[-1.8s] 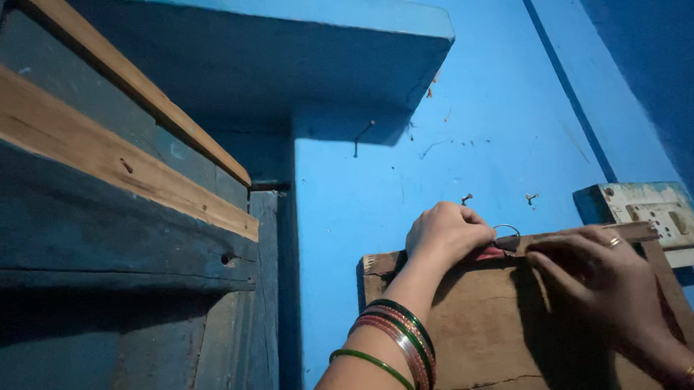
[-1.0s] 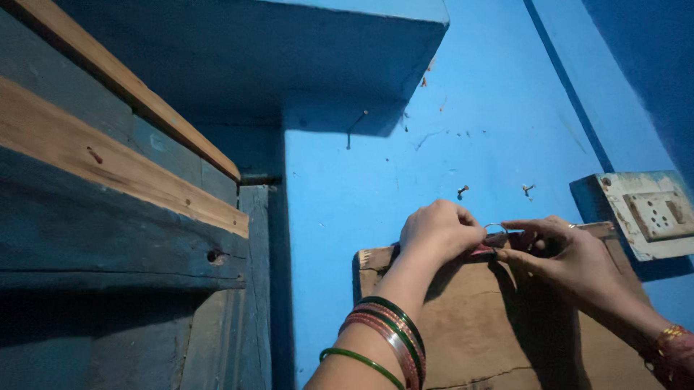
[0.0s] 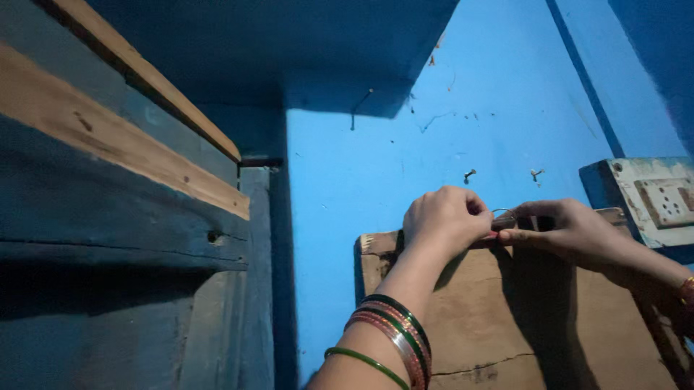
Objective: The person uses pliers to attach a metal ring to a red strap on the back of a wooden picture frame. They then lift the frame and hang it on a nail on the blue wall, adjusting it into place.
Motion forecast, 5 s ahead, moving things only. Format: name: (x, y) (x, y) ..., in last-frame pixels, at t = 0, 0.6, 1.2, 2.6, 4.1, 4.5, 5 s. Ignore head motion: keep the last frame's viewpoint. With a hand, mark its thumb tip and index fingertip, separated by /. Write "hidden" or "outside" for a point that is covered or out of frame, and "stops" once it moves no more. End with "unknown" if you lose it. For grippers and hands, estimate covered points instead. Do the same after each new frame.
wooden picture frame with metal ring and red strap: (512, 323) (510, 314) (509, 320) (490, 279) (375, 191) (368, 185) (372, 196)
left hand: (486, 216)/(483, 216) (486, 229)/(484, 222) (480, 229)/(487, 215) (454, 210)/(457, 185) (343, 124)/(363, 88) (336, 118)/(354, 77) (349, 125)/(370, 87)
right hand: (498, 238)/(504, 228) (505, 235)/(512, 225) (513, 221)/(513, 225) (488, 175)/(493, 170) (383, 91)/(388, 93) (377, 81)/(383, 82) (386, 99)/(394, 101)

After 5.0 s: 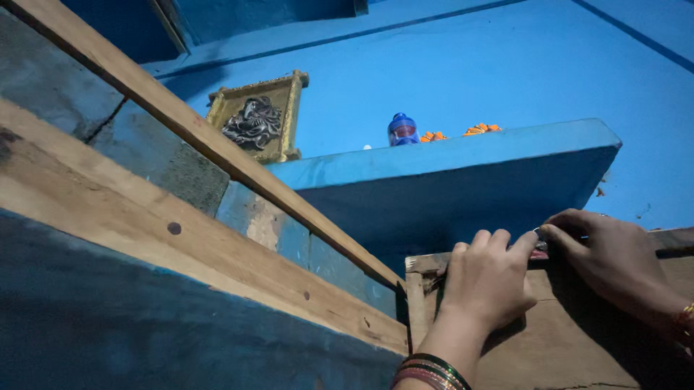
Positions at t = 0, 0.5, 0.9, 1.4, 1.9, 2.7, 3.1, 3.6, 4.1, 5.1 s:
wooden picture frame with metal ring and red strap: (558, 336) (553, 337) (547, 335) (535, 342) (531, 349) (572, 321) (579, 321) (570, 326) (570, 337) (569, 345)
left hand: (518, 268)/(532, 231) (535, 298)/(527, 249) (504, 274)/(514, 236) (484, 294)/(508, 256) (486, 303)/(505, 259) (528, 255)/(543, 223) (532, 257)/(544, 227) (525, 273)/(538, 242) (524, 279)/(534, 241) (526, 271)/(534, 235)
right hand: (547, 231)/(554, 228) (547, 236)/(555, 234) (538, 231)/(545, 229) (530, 252)/(544, 251) (530, 260)/(542, 261) (565, 218)/(573, 218) (565, 220)/(573, 221) (560, 236)/(565, 237) (557, 237)/(566, 236) (557, 254)/(552, 233)

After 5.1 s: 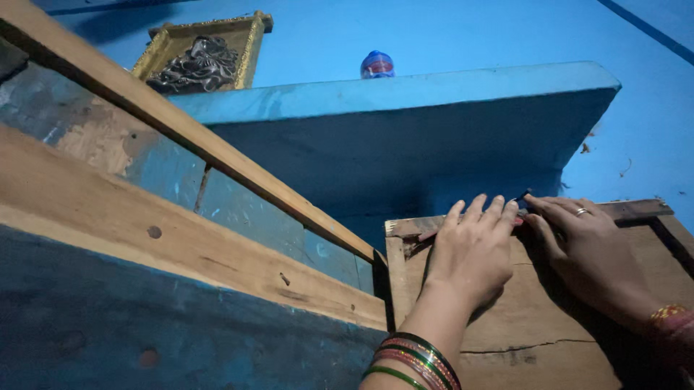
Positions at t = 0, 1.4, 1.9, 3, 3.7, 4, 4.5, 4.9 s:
wooden picture frame with metal ring and red strap: (537, 320) (554, 350) (550, 345) (536, 321) (538, 312) (538, 313) (543, 318) (551, 327)
left hand: (498, 239)/(510, 200) (526, 267)/(514, 215) (530, 283)/(506, 223) (482, 257)/(483, 234) (490, 250)/(510, 218) (492, 247)/(514, 216) (490, 251)/(515, 209) (494, 244)/(518, 203)
right hand: (533, 222)/(529, 199) (526, 249)/(529, 199) (519, 216)/(521, 204) (532, 234)/(526, 206) (539, 228)/(524, 203) (538, 230)/(530, 203) (549, 233)/(536, 202) (551, 233)/(535, 200)

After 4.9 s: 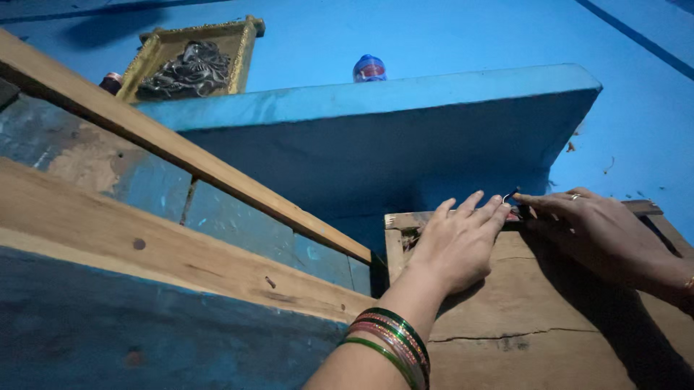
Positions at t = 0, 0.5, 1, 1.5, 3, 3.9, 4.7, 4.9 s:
wooden picture frame with metal ring and red strap: (537, 320) (537, 321) (546, 347) (553, 359) outside outside outside outside
left hand: (481, 240)/(505, 200) (481, 235)/(502, 196) (514, 259)/(510, 209) (556, 318)/(518, 244) outside outside outside outside
right hand: (538, 228)/(523, 196) (536, 219)/(523, 194) (538, 260)/(533, 200) (539, 287)/(549, 222) outside outside outside outside

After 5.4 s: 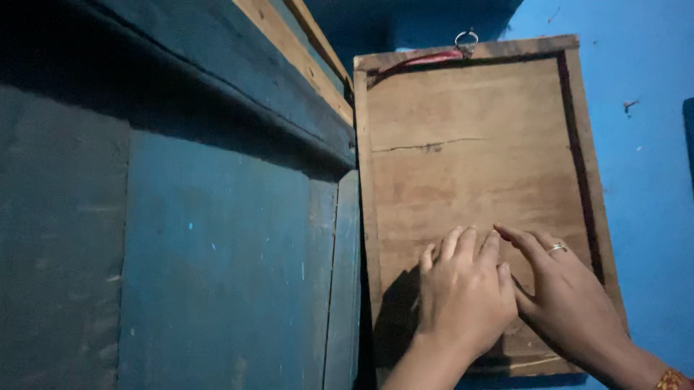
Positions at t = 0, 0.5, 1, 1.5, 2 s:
left hand: (508, 268)/(492, 233) (507, 240)/(494, 209) (508, 266)/(493, 232) (494, 292)/(481, 260) (487, 303)/(472, 271)
right hand: (498, 277)/(498, 223) (499, 253)/(504, 198) (502, 274)/(504, 225) (487, 303)/(490, 249) (487, 314)/(482, 259)

